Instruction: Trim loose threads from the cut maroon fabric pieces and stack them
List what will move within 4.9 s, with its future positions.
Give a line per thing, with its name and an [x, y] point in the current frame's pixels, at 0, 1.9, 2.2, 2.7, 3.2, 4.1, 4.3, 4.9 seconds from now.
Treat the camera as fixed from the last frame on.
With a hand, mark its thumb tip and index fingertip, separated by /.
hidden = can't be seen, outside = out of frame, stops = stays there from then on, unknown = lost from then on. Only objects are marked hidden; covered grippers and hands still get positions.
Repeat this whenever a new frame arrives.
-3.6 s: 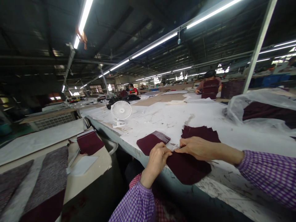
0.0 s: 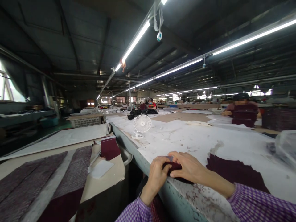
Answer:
maroon fabric piece: [175, 166] hidden [201, 194] outside outside outside [230, 221] [225, 219]
left hand: [166, 163]/[168, 161] [174, 161]/[176, 163] [187, 164]/[192, 169] [198, 190]/[190, 171] [206, 185]/[207, 181] [206, 183]/[212, 189] [207, 184]/[212, 190] [197, 185]/[201, 190]

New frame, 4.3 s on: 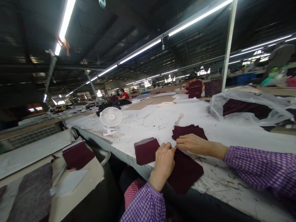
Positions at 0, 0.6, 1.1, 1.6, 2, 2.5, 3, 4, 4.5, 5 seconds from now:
maroon fabric piece: [185, 171] [181, 172] [180, 173] [178, 174] [177, 174] [177, 169] [190, 137] stops
stack of maroon fabric pieces with grey edge: [147, 151] [147, 151] [147, 151] [147, 151] [147, 151] [147, 151] [147, 149] [143, 151] [144, 148] [139, 154]
left hand: [171, 151]/[176, 154] [165, 155]/[168, 158] [163, 158]/[163, 160] [155, 160]/[158, 162] [151, 158]/[154, 160] [147, 164]/[152, 159] [148, 160]/[152, 157] [130, 144]/[132, 149] [124, 138]/[127, 145] [108, 142]/[114, 148]
right hand: [181, 146]/[179, 149] [180, 150]/[174, 155] [180, 151]/[166, 156] [179, 151]/[162, 157] [173, 154]/[156, 161] [173, 153]/[172, 154] [185, 128]/[180, 126] [152, 152]/[148, 150] [155, 150]/[148, 147] [157, 148]/[149, 140]

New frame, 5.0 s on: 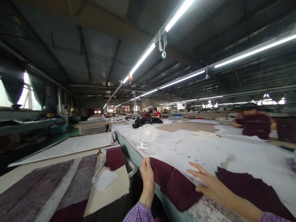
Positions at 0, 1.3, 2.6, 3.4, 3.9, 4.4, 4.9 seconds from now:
maroon fabric piece: hidden [199, 129] outside outside outside outside outside
stack of maroon fabric pieces with grey edge: [176, 184] [185, 186] [183, 179] stops
left hand: [149, 156]/[151, 164] [181, 193]/[185, 190] [220, 204]/[223, 200] [218, 202]/[226, 204] [219, 201]/[228, 208] [220, 202]/[228, 211] [210, 205]/[212, 204]
right hand: [196, 186]/[187, 172] [202, 131]/[201, 137] [237, 211]/[219, 193] [239, 203]/[236, 208] [237, 205]/[235, 209] [244, 203]/[228, 202] unknown

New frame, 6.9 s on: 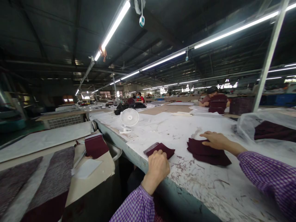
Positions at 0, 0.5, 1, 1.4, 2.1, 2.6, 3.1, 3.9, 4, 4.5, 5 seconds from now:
maroon fabric piece: [209, 152] [209, 146] stops
maroon fabric piece: hidden hidden hidden hidden hidden [193, 128] [186, 174] [196, 181] [199, 188] [199, 185] [187, 179]
stack of maroon fabric pieces with grey edge: [160, 150] [158, 150] [148, 154] [159, 158] [159, 153] stops
left hand: [164, 160]/[166, 159] [164, 155]/[164, 155] [135, 145]/[135, 144] [153, 143]/[153, 145] [160, 164]/[160, 159] [157, 145]/[160, 148] [176, 162]/[172, 153] [165, 161]/[168, 161] [175, 159]/[172, 154] [187, 163]/[190, 163] [179, 160]/[183, 157]
right hand: [204, 140]/[201, 135] [167, 152]/[169, 157] [160, 155]/[157, 154] [153, 155]/[142, 137] unknown

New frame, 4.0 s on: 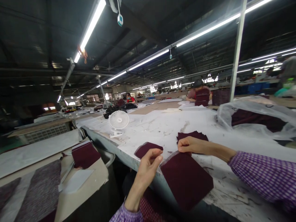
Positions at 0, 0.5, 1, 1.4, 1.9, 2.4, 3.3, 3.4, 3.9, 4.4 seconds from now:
maroon fabric piece: [187, 179] [188, 177] [178, 173] [178, 173] [177, 171] [179, 172] [177, 171] stops
left hand: [163, 156]/[161, 152] [176, 157]/[179, 158] [169, 156]/[173, 152] [169, 156]/[173, 153] [170, 154]/[173, 154] [167, 155]/[172, 154] [161, 157]/[165, 160] [161, 157]/[164, 161] [158, 159]/[161, 160] [153, 159]/[155, 161]
right hand: [179, 151]/[183, 153] [183, 152]/[181, 153] [178, 147]/[178, 150] [177, 149]/[176, 152] [175, 149]/[176, 151] [175, 151]/[178, 154] [176, 154]/[170, 156] [177, 154]/[170, 158] unknown

